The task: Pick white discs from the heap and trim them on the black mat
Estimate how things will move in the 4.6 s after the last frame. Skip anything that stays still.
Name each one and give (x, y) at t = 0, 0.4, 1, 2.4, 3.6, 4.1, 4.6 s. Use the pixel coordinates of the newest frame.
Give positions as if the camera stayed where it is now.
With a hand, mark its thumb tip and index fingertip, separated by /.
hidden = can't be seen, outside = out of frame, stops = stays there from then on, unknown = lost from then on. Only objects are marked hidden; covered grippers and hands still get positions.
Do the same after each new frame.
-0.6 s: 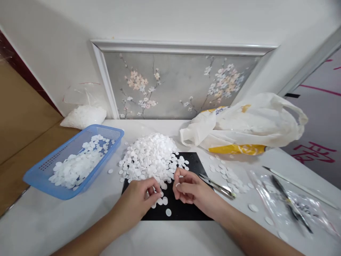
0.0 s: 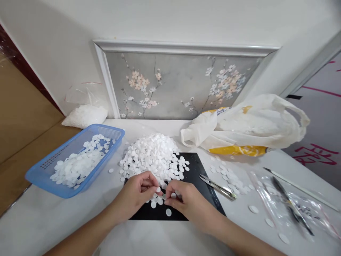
white disc: (168, 212) (168, 212) (168, 212) (168, 212) hidden (172, 199) hidden
white disc: hidden hidden (160, 201) (165, 194) hidden hidden hidden
left hand: (160, 186)/(158, 188) (156, 177)/(151, 193) (160, 188)/(160, 193) (169, 193)/(160, 199) (161, 190)/(157, 195) (157, 200)/(159, 202) (158, 185)/(153, 189)
right hand: (169, 200)/(170, 201) (169, 194)/(171, 195) (170, 186)/(172, 186) (162, 195)/(166, 196) (172, 200)/(174, 202) (175, 193)/(174, 195) (170, 194)/(167, 196)

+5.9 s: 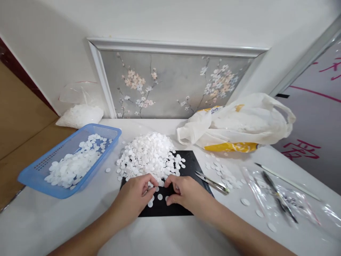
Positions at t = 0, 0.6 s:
left hand: (156, 186)/(157, 189) (153, 176)/(153, 198)
right hand: (169, 201)/(166, 193) (170, 205)/(152, 199)

